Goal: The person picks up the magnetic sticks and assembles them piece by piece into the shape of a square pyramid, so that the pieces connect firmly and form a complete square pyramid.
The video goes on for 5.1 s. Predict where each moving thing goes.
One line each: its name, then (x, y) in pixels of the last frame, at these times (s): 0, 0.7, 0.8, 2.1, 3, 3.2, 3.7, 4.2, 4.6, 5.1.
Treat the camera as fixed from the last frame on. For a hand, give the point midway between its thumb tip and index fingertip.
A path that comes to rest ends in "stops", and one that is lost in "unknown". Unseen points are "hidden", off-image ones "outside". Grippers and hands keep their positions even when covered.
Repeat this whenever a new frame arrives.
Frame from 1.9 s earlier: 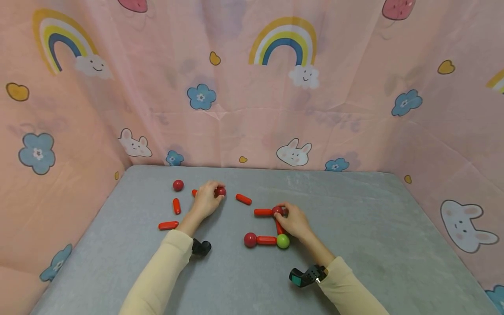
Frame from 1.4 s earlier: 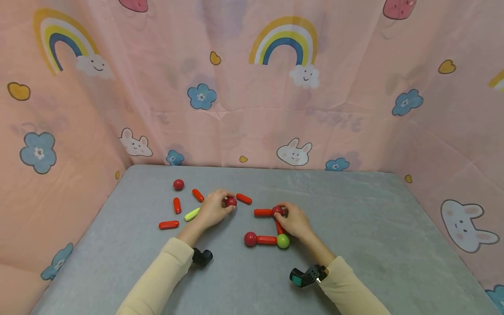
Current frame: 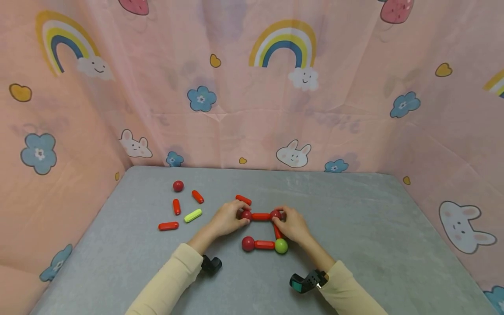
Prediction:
red magnetic stick: (244, 199) (244, 199) (244, 199) (242, 201) (233, 205) (233, 210) (233, 219) (239, 227) (240, 228) (245, 228)
left hand: (257, 214) (251, 197) (251, 196) (253, 200) (244, 206) (242, 210) (244, 221) (249, 226) (250, 225) (254, 224)

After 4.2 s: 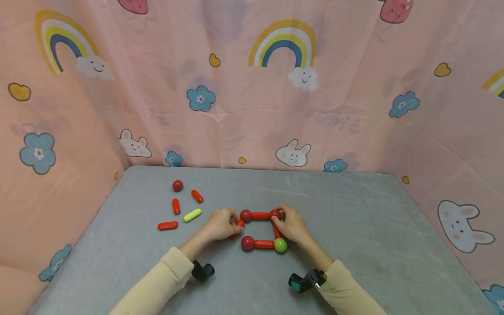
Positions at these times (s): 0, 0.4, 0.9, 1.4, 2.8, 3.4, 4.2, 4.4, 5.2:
green magnetic stick: (193, 214) (193, 214) (193, 214) (193, 214) (193, 214) (193, 214) (194, 213) (194, 213) (213, 210)
left hand: (248, 225) (250, 225) (253, 224) (255, 223) (245, 213) (214, 204) (205, 211) (205, 212) (223, 209)

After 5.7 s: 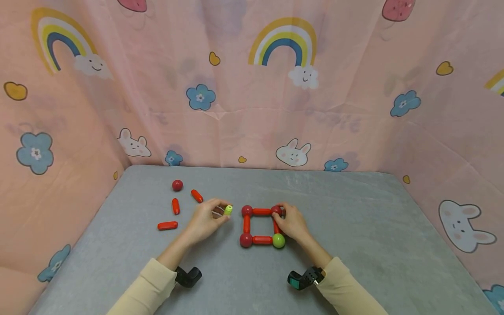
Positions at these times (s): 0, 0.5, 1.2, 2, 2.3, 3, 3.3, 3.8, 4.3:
red magnetic ball: (247, 211) (247, 211) (247, 211) (247, 211) (247, 211) (247, 211) (245, 211) (240, 215) (239, 221)
red magnetic ball: (276, 212) (276, 212) (276, 212) (276, 212) (276, 212) (276, 212) (274, 210) (264, 203) (256, 201)
green magnetic ball: (278, 241) (278, 241) (278, 241) (278, 241) (278, 241) (279, 240) (279, 238) (281, 226) (280, 217)
red magnetic ball: (246, 241) (246, 241) (246, 241) (246, 241) (246, 241) (246, 241) (247, 242) (257, 244) (265, 243)
red magnetic stick: (261, 212) (261, 212) (261, 212) (261, 212) (261, 212) (261, 212) (259, 211) (252, 210) (248, 211)
red magnetic stick: (276, 227) (276, 227) (276, 227) (276, 227) (276, 227) (276, 227) (276, 223) (272, 214) (268, 210)
red magnetic stick: (262, 241) (262, 241) (262, 241) (262, 241) (262, 241) (262, 241) (263, 239) (269, 234) (273, 228)
green magnetic stick: (228, 211) (242, 221) (246, 229) (246, 230) (246, 230) (246, 230) (247, 231) (257, 233) (265, 232)
left hand: (239, 212) (252, 220) (256, 229) (246, 218) (251, 211) (257, 208) (256, 208) (251, 213) (250, 219)
right hand: (282, 210) (282, 210) (281, 210) (286, 217) (284, 223) (282, 228) (282, 228) (285, 221) (285, 214)

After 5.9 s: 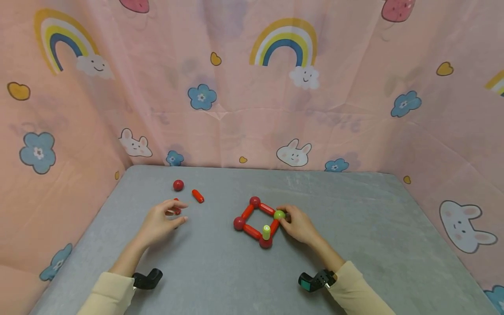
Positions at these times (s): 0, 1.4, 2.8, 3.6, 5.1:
red magnetic ball: (239, 224) (239, 224) (239, 224) (239, 224) (245, 236)
red magnetic ball: (255, 202) (255, 202) (255, 202) (255, 202) (243, 206)
green magnetic ball: (280, 215) (280, 215) (280, 215) (280, 215) (271, 207)
red magnetic ball: (266, 242) (266, 242) (266, 242) (266, 242) (277, 236)
red magnetic stick: (267, 209) (267, 209) (267, 209) (267, 209) (257, 207)
green magnetic stick: (266, 232) (266, 232) (266, 232) (266, 232) (278, 226)
red magnetic stick: hidden (169, 224) (219, 210) (239, 214) (245, 226)
left hand: (196, 212) (183, 224) (231, 213) (250, 214) (251, 231)

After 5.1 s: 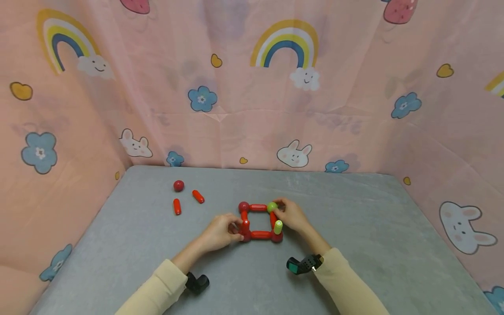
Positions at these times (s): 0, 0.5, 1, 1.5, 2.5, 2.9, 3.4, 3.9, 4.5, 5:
red magnetic ball: (246, 236) (247, 238) (247, 238) (247, 238) (263, 242) (268, 243) stops
red magnetic ball: (243, 207) (243, 208) (243, 208) (243, 209) (239, 220) (240, 224) stops
green magnetic ball: (272, 207) (271, 207) (271, 207) (271, 207) (259, 202) (256, 203) stops
red magnetic ball: (277, 237) (278, 236) (278, 236) (279, 236) (282, 220) stops
red magnetic stick: (244, 216) (244, 218) (244, 218) (244, 218) (251, 231) stops
red magnetic stick: (257, 207) (256, 208) (256, 208) (257, 208) (249, 211) stops
red magnetic stick: (273, 220) (274, 219) (274, 219) (274, 219) (270, 212) stops
red magnetic stick: (261, 234) (263, 236) (263, 236) (263, 235) (274, 229) stops
green magnetic stick: (278, 227) (280, 226) (280, 226) (279, 226) (284, 211) stops
red magnetic stick: (246, 227) (248, 228) (248, 228) (248, 227) (265, 232) (270, 232) stops
left hand: (251, 232) (246, 222) (249, 207) (254, 205) (250, 218) (250, 222) (246, 220) (223, 204) (191, 195) (188, 202)
right hand: (281, 206) (284, 207) (289, 222) (283, 228) (288, 219) stops

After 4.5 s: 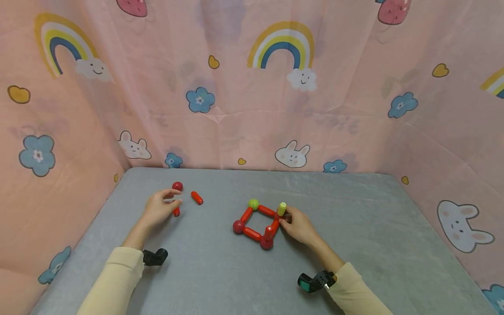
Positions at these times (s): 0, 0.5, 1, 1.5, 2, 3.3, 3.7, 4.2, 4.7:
red magnetic stick: (176, 210) (176, 208) (179, 208) (180, 211) (181, 210) (224, 209) (237, 216) (239, 217) (239, 220)
left hand: (189, 196) (187, 203) (190, 206) (191, 211) (193, 210) (237, 212) (249, 217) (249, 219) (248, 226)

